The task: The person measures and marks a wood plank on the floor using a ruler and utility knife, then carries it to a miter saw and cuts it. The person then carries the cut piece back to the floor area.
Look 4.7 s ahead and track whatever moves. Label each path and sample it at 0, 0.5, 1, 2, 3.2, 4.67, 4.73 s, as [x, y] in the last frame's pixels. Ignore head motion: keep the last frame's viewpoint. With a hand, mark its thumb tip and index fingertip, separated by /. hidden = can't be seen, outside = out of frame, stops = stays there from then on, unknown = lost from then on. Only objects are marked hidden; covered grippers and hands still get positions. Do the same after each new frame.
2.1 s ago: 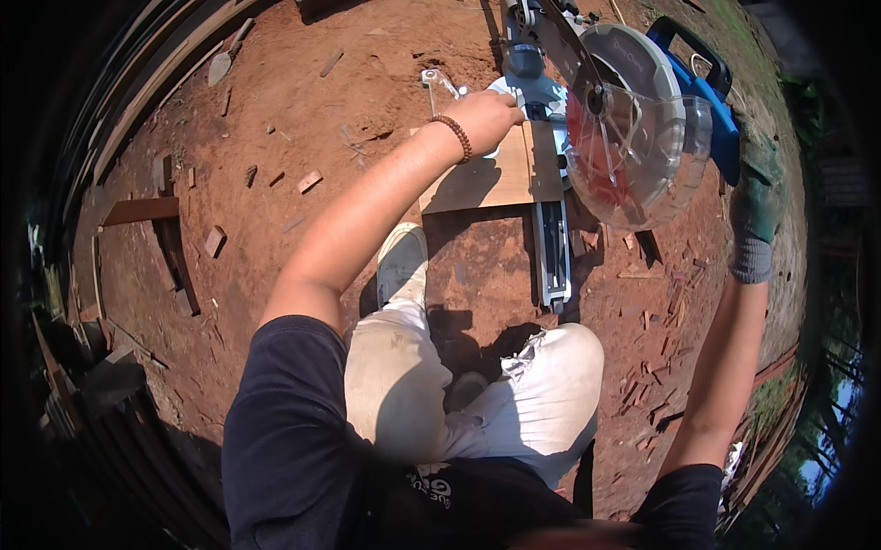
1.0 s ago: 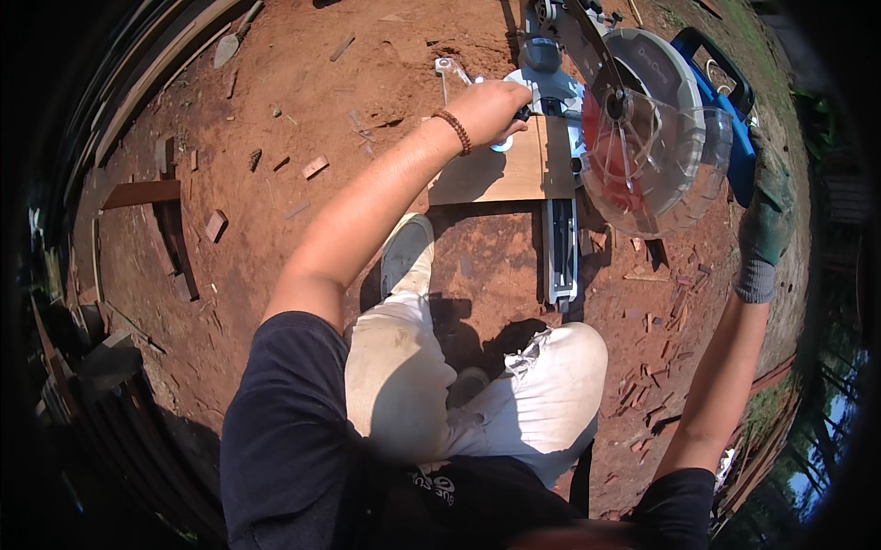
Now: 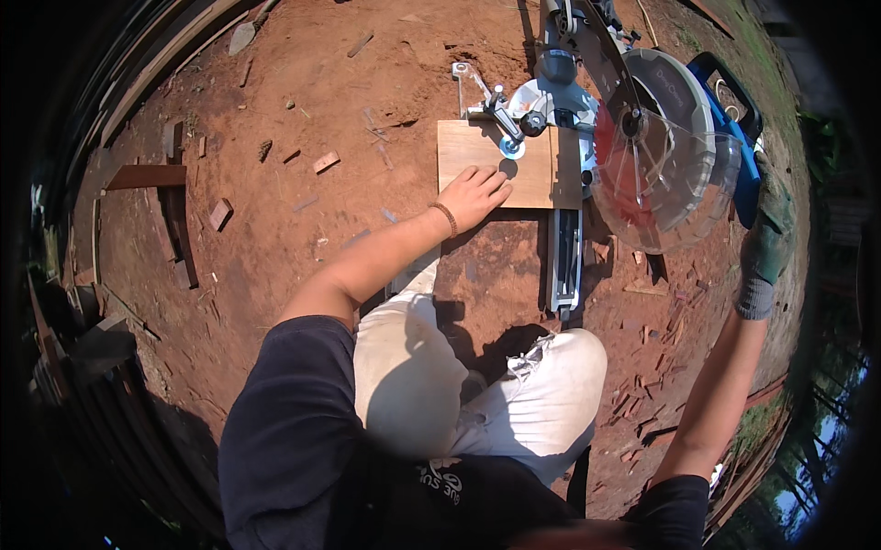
blue and silver miter saw: [647, 143] [645, 145] [644, 145] [633, 146] [634, 143] [616, 191] [616, 193]
left hand: [494, 201]/[510, 185] [489, 199]/[511, 186] [499, 211]/[507, 181] [485, 208]/[485, 173] unknown
right hand: [764, 188]/[759, 156] [760, 191]/[756, 161] [741, 187]/[737, 185] [722, 191]/[722, 211] [722, 188]/[724, 216] [700, 272]/[691, 282] [698, 278]/[690, 287]

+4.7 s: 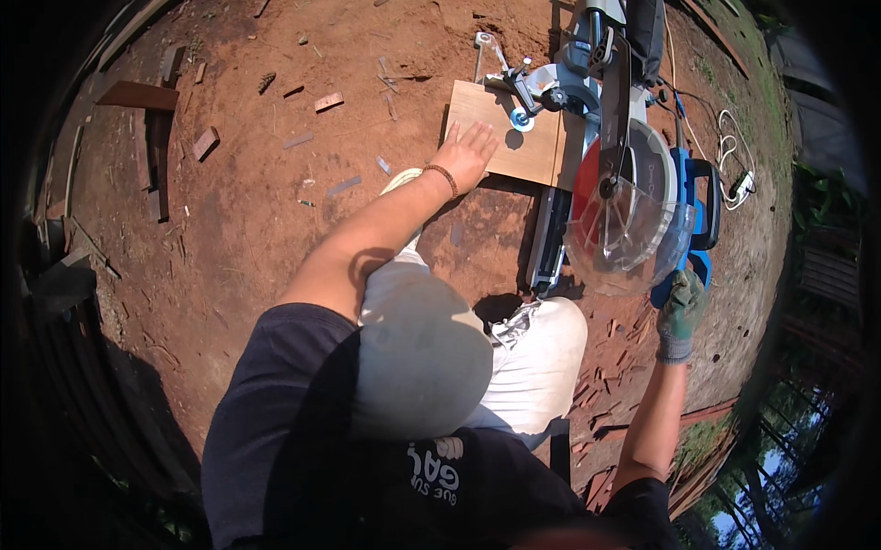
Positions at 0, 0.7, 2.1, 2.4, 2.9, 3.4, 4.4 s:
blue and silver miter saw: [619, 179] [618, 192] [610, 183] [610, 182] [611, 179] [612, 178] [615, 159]
right hand: [685, 272]/[674, 280] [670, 294]/[662, 295] [649, 294]/[647, 285] [648, 294]/[644, 285] [645, 289]/[642, 280] [645, 286]/[640, 277] [654, 259]/[647, 270]

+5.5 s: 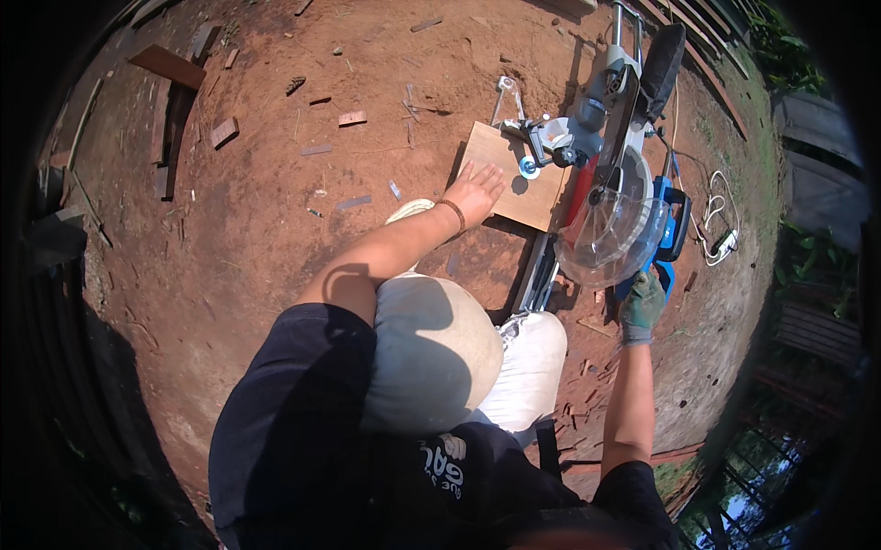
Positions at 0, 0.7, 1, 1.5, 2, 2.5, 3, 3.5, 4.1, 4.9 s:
blue and silver miter saw: [611, 187] [611, 178] [614, 176] [631, 202] [707, 199] stops
metal hold-down clamp with black knob: [534, 143] [534, 143] [534, 143] [534, 143] [534, 143] [536, 144] [524, 140] [528, 141] [527, 142] [529, 94]
right hand: [643, 270]/[637, 272] [652, 251]/[648, 246] [655, 249]/[650, 242] [709, 284]/[695, 277] [818, 238]/[818, 220] [642, 377]/[636, 362] [495, 430]/[492, 433] [493, 433]/[490, 437] [495, 428]/[491, 431] [503, 412]/[499, 417]

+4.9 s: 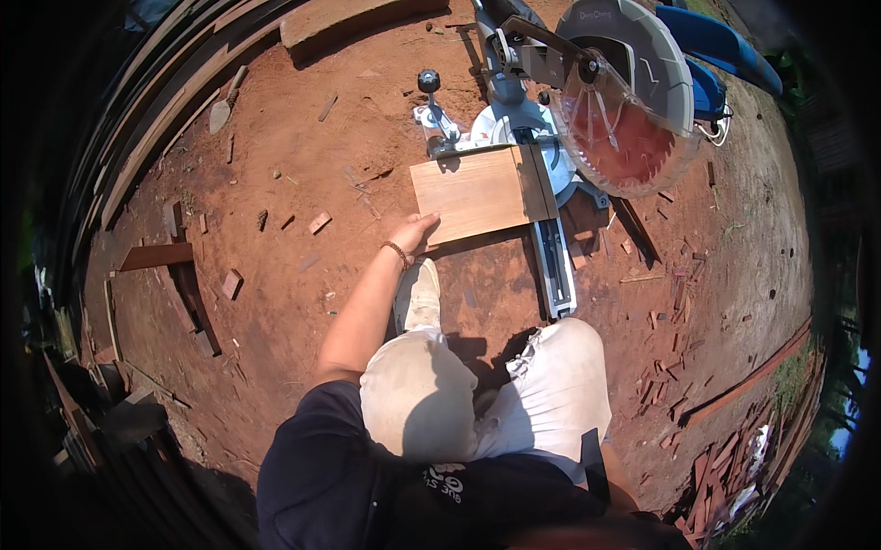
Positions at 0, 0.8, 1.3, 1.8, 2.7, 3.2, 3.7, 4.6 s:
light wood plank: [471, 194] [284, 541] hidden outside [121, 520] hidden hidden hidden
left hand: [436, 214]/[436, 219] outside outside outside unknown
right hand: [586, 405]/[586, 410] outside/[563, 525] unknown

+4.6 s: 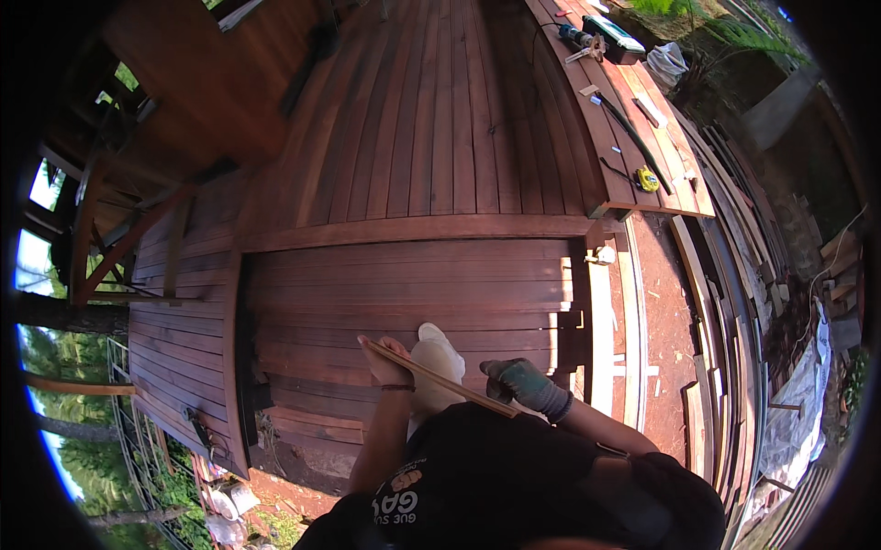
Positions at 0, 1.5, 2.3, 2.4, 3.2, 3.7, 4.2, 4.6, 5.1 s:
light wood plank: [440, 379] [311, 205] [318, 90] [319, 84] [285, 25] outside outside outside outside
left hand: [353, 337]/[390, 351] [263, 152]/[287, 165] [305, 29]/[319, 44] [306, 23]/[321, 39] [264, 5]/[277, 10] outside outside outside outside
right hand: [494, 376]/[482, 375] [374, 194]/[372, 191] [353, 107]/[359, 90] [357, 120]/[361, 107] [315, 11]/[319, 16] outside outside outside outside

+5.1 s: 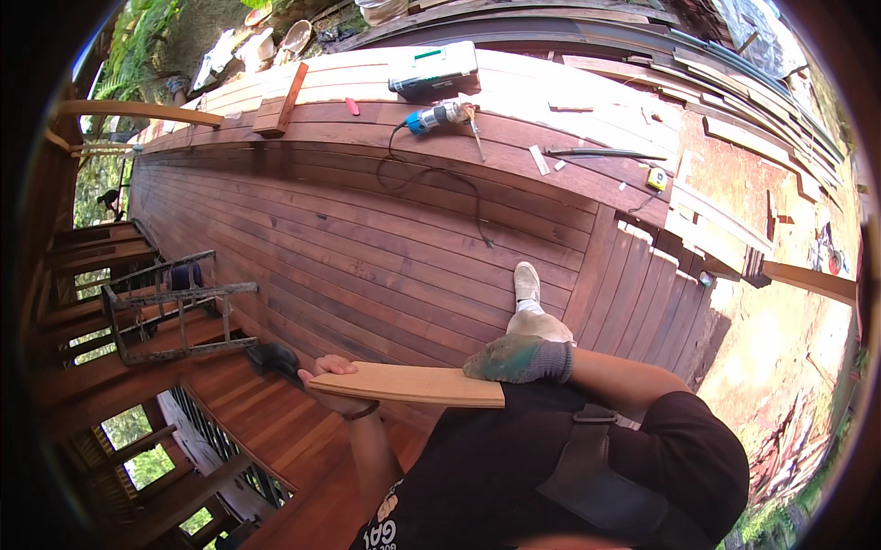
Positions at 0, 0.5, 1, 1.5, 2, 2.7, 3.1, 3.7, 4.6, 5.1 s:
light wood plank: [409, 385] [403, 352] [372, 310] [268, 294] [230, 285] [179, 216] [171, 209] [143, 217] [136, 195] [132, 195]
left hand: [296, 377]/[335, 373] [288, 338]/[329, 335] [263, 294]/[302, 293] [205, 295]/[226, 288] [186, 298]/[201, 289] [154, 242]/[166, 233] [153, 241]/[162, 230] [132, 240]/[139, 233] [131, 200]/[134, 198] [130, 203]/[132, 201]
right hand: [487, 369]/[465, 368] [483, 330]/[456, 325] [494, 305]/[443, 287] [290, 277]/[281, 282] [234, 248]/[232, 250] [185, 195]/[189, 203] [179, 189]/[182, 195] [157, 209]/[160, 212] [144, 180]/[145, 181] [134, 186]/[136, 190]

